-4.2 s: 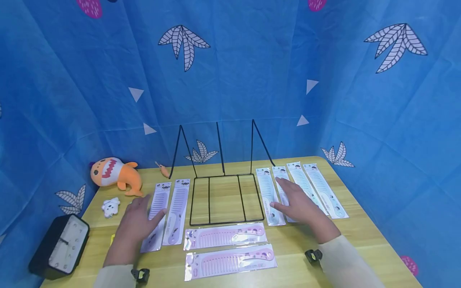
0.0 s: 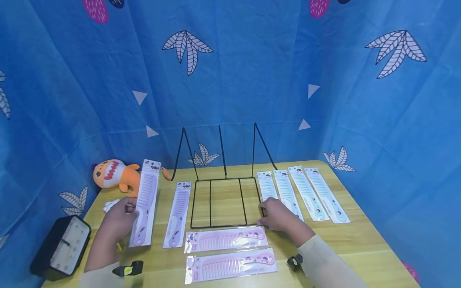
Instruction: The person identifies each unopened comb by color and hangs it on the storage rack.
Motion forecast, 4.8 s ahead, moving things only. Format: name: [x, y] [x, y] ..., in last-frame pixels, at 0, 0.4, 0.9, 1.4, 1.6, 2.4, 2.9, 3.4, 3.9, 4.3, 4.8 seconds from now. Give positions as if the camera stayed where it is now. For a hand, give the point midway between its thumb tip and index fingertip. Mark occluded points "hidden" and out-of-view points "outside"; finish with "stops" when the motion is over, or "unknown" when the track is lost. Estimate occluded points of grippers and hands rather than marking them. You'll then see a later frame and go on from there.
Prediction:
packaged purple comb: [146, 202] [147, 190] [157, 194] [169, 203] [172, 205] [178, 201] [182, 192] [185, 174] [188, 163] [188, 159] [188, 157]
left hand: [139, 207] [143, 202] [161, 199] [172, 204] [174, 204] [175, 208] [179, 200] [182, 184] [184, 174] [185, 171] [184, 169]

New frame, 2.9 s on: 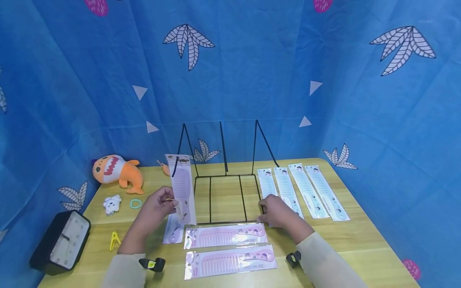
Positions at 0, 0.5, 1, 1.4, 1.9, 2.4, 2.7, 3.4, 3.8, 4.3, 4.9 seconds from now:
packaged purple comb: [182, 189] [185, 171] [188, 160] [188, 156] stops
packaged purple comb: [174, 224] [174, 224] [174, 224] [174, 224] [174, 224] [174, 224] [174, 224] [177, 208] [171, 211] [171, 213] [166, 212]
left hand: [179, 197] [182, 180] [184, 171] [185, 167] [185, 166] [184, 168] [180, 186] [176, 208] [169, 210] [166, 210] [160, 212]

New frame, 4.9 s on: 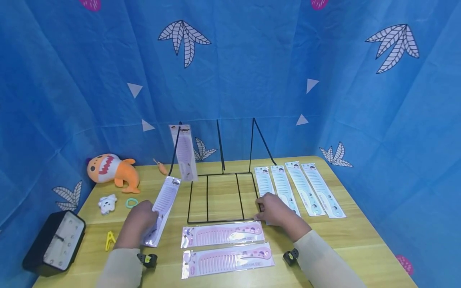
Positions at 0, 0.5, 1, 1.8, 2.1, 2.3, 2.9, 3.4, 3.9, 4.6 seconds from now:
packaged purple comb: [162, 210] [156, 206] [146, 179] [155, 189] [161, 193] [166, 195] [170, 193] [177, 176] [181, 165] [185, 158]
left hand: [157, 211] [150, 205] [146, 187] [156, 193] [159, 197] [161, 198] [164, 196] [172, 181] [176, 172] [180, 169]

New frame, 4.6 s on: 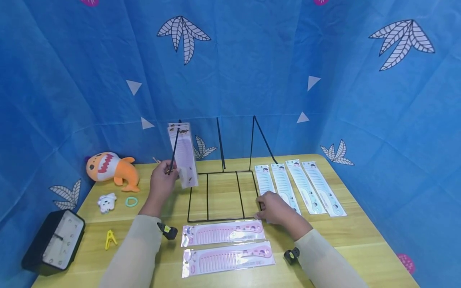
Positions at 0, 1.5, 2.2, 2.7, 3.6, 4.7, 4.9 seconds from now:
left hand: [180, 168] [180, 177] [194, 203] [194, 206] stops
right hand: [259, 213] [260, 212] [260, 212] [260, 213] [260, 212] [251, 239] [252, 253]

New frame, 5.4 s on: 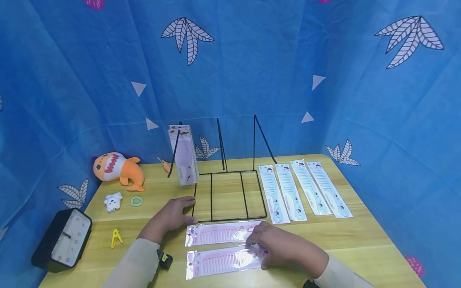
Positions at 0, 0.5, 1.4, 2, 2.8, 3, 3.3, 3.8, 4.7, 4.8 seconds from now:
packaged pink comb: [231, 261] [232, 262] [226, 253] [227, 212] [238, 199] [238, 197] [237, 191] [230, 174] [223, 153] [222, 151]
right hand: [257, 256] [252, 253] [253, 237] [254, 221] [260, 214] [260, 213] [258, 208] [246, 191] [235, 168] [234, 167]

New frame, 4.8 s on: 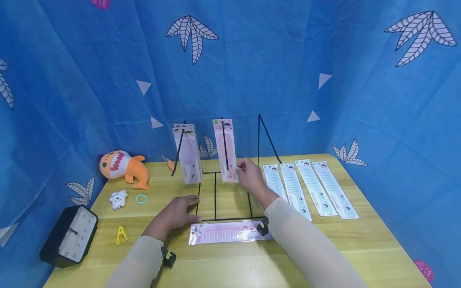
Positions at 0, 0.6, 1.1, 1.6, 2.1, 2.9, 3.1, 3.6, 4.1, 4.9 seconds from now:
packaged pink comb: [231, 233] [231, 233] [231, 233] [231, 233] [231, 233] [231, 232] [230, 235] [232, 239] [235, 242] [236, 237]
right hand: [238, 166] [236, 162] [236, 162] [237, 169] [248, 209] [259, 229] [259, 231] [258, 235] [260, 237] [260, 222]

